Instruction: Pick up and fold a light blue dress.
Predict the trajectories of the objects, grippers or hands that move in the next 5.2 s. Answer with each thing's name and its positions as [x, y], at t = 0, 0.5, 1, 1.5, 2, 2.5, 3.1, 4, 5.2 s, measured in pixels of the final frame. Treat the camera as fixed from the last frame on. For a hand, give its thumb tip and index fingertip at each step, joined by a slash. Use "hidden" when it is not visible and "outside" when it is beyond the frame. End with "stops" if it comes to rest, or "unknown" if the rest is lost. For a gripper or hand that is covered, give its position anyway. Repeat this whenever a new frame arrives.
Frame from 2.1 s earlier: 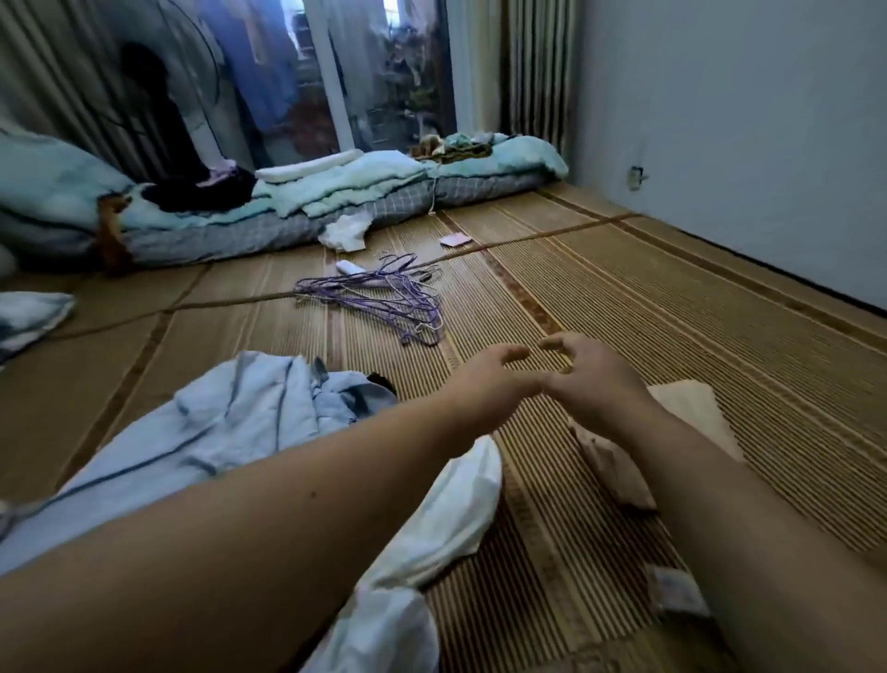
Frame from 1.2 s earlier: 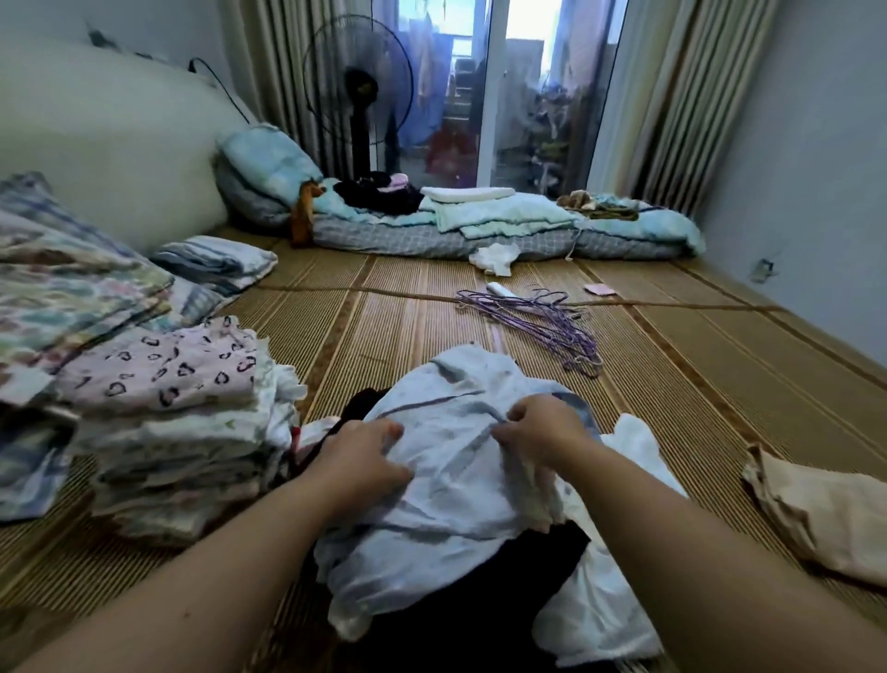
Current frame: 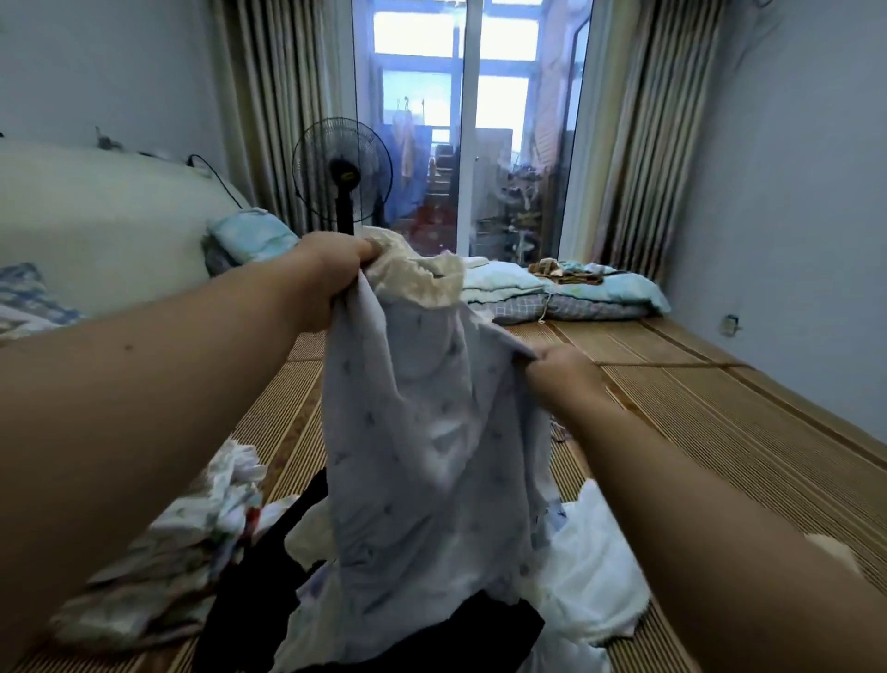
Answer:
light blue dress: [430, 458] [492, 352] [498, 441] [578, 437] [593, 500] [583, 516] [606, 505] [570, 420] [539, 366]
left hand: [387, 246]/[395, 271] [339, 172]/[356, 182] [450, 207]/[474, 206] [524, 437]/[519, 379] [598, 355]/[606, 346] [560, 298]/[571, 290] [543, 306]/[557, 303] [438, 251]/[444, 260] outside/[397, 48]
right hand: [527, 366]/[517, 376] [612, 198]/[598, 193] [475, 332]/[489, 294] [609, 213]/[605, 206] [581, 281]/[586, 304] [589, 313]/[575, 317] [557, 370]/[550, 315] [685, 262]/[683, 281] [649, 66]/[641, 67]

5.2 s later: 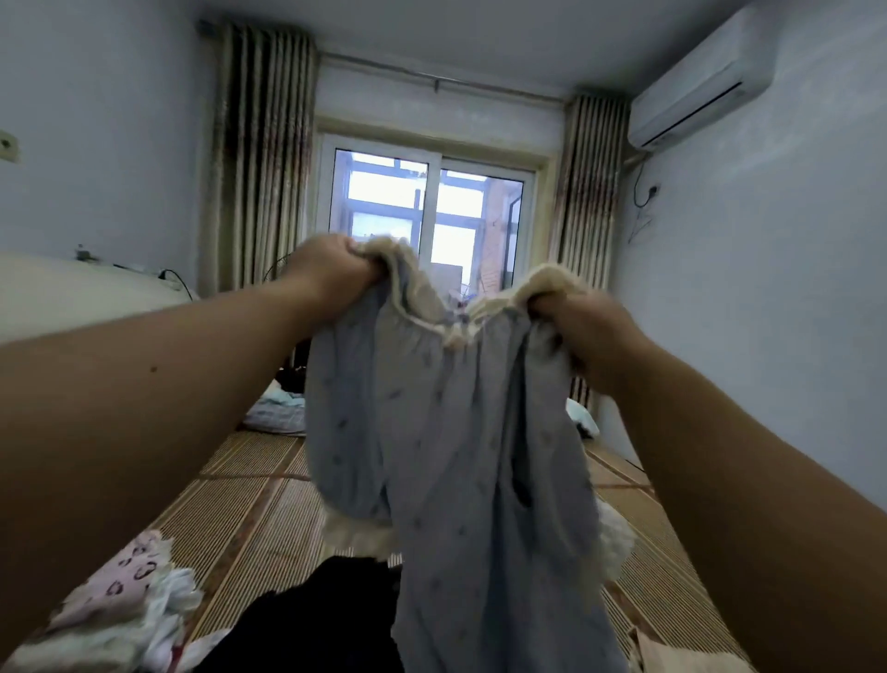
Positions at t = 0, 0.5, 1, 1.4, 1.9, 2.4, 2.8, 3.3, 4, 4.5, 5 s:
light blue dress: [464, 486] [412, 416] [413, 636] outside outside outside outside outside [417, 664] [430, 569] [412, 644]
left hand: [402, 255]/[376, 274] [374, 85]/[341, 115] [374, 439]/[363, 433] [382, 525]/[370, 529] [326, 634]/[328, 638] [323, 499]/[330, 511] [319, 526]/[317, 533] [435, 538]/[439, 526] [353, 540]/[357, 549] [371, 392]/[377, 397] [361, 469]/[372, 471]
right hand: [520, 305]/[514, 308] [560, 167]/[558, 164] [471, 458]/[473, 447] [452, 543]/[458, 513] [508, 639]/[544, 666] [512, 534]/[520, 547] [356, 568]/[353, 599] [462, 603]/[464, 581] [451, 564]/[449, 573] [498, 429]/[497, 424] [495, 515]/[496, 514]

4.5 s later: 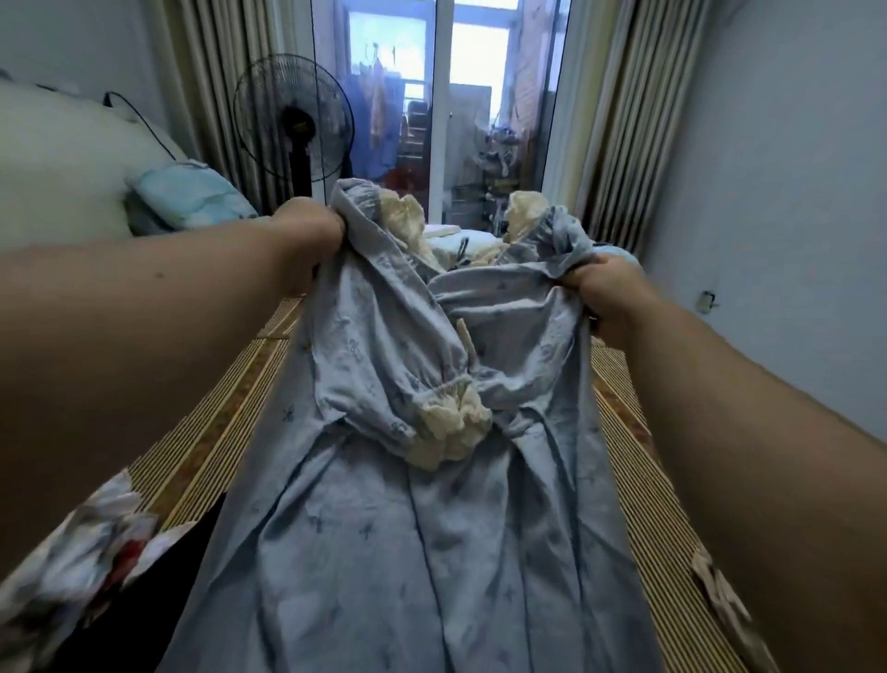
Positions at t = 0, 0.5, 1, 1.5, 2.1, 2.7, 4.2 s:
light blue dress: [437, 472] [412, 561] outside outside outside outside outside
left hand: [333, 221]/[343, 228] [334, 339]/[352, 341] [250, 611]/[277, 632] outside outside/[309, 527] [226, 652]/[230, 631] [419, 531]/[442, 493]
right hand: [541, 277]/[540, 269] [530, 400]/[532, 398] outside outside [471, 652]/[489, 592] [592, 664]/[590, 661] [411, 622]/[375, 557]

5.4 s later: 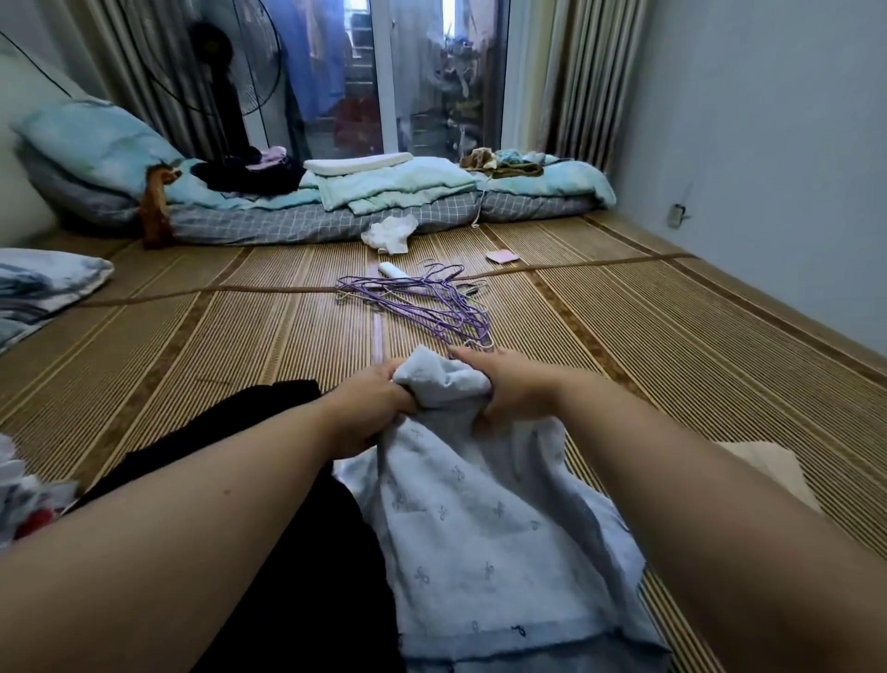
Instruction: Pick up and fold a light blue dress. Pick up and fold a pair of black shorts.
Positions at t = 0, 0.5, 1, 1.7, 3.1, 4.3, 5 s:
light blue dress: [492, 527] [423, 497] [466, 613] [450, 571] [774, 496] [749, 517] [749, 517]
left hand: [416, 421]/[448, 387] [364, 373]/[375, 363] [433, 648]/[420, 626] [404, 507]/[385, 493] [654, 438]/[624, 399] [348, 514]/[353, 447] outside/[171, 578]
right hand: [472, 436]/[436, 360] [461, 369]/[463, 362] [524, 542]/[506, 513] [464, 527]/[515, 460] [785, 445]/[784, 462] [509, 518]/[515, 444] [210, 602]/[212, 544]

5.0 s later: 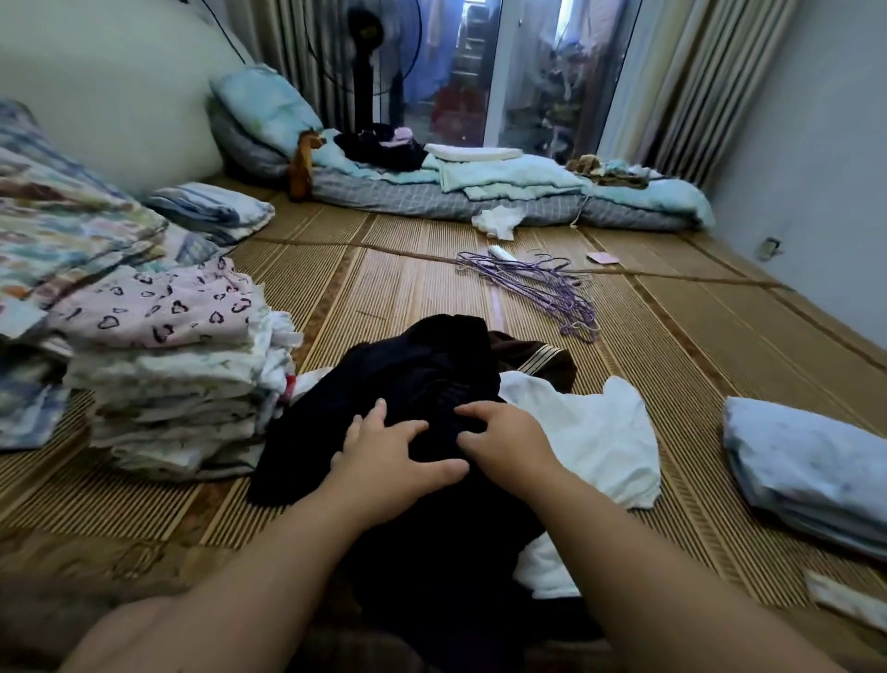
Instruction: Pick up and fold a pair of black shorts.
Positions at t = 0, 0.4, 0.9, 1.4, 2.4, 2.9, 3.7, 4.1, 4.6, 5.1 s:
black shorts: [423, 458] [435, 459] [439, 435] [493, 256] [567, 248] [527, 264] [582, 249] [574, 273] [559, 274] [613, 276]
left hand: [464, 463]/[429, 416] [434, 435]/[428, 401] [457, 334]/[479, 310] [456, 43]/[456, 53] [522, 70]/[523, 76] [459, 16]/[501, 34] [643, 7]/outside [691, 143]/[649, 125] [605, 106]/[613, 97] [590, 88]/[621, 44]
right hand: [462, 433]/[450, 404] [475, 437]/[441, 400] [554, 284]/[540, 275] outside [700, 68]/[700, 72] [793, 41]/[749, 47] [664, 75]/[631, 75] [668, 78]/[665, 64] [675, 200]/[670, 46] [797, 36]/outside

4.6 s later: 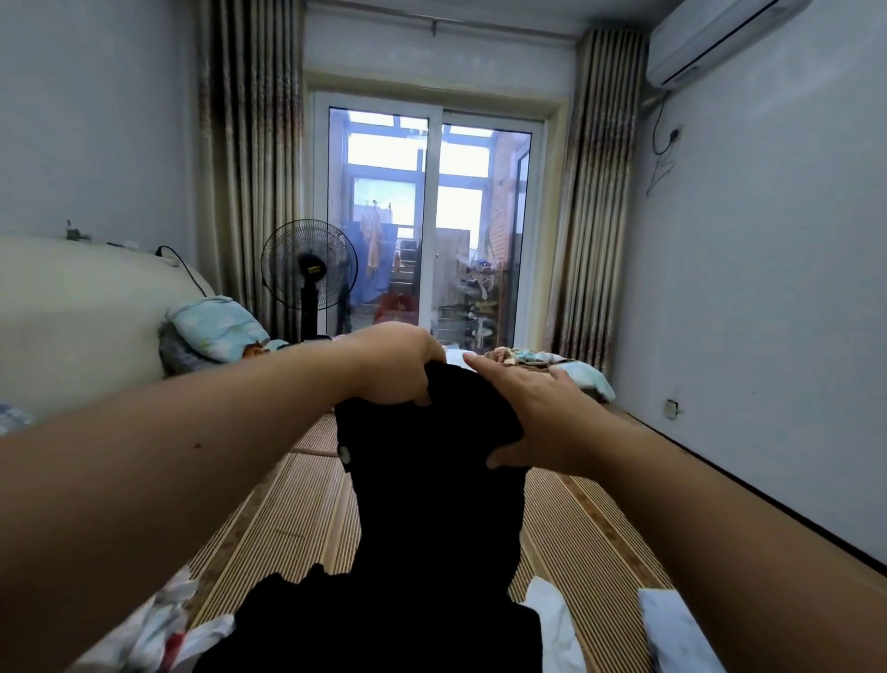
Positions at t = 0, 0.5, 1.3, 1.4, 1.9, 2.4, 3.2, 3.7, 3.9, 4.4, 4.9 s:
black shorts: [437, 500] [476, 502] [480, 433] [478, 483] outside outside outside outside outside outside [485, 644]
left hand: [428, 392]/[434, 384] [410, 388]/[432, 355] [441, 345]/[444, 340] [437, 416]/[445, 409] outside outside [446, 655]/[427, 595] [369, 638]/[311, 610] [380, 657]/[322, 639] [397, 670]/[377, 667] [429, 609]/[433, 602]
right hand: [488, 453]/[463, 355] [525, 358]/[498, 337] [543, 364]/[531, 348] [550, 444]/[524, 418] outside outside outside/[462, 626] outside outside outside [541, 631]/[537, 635]

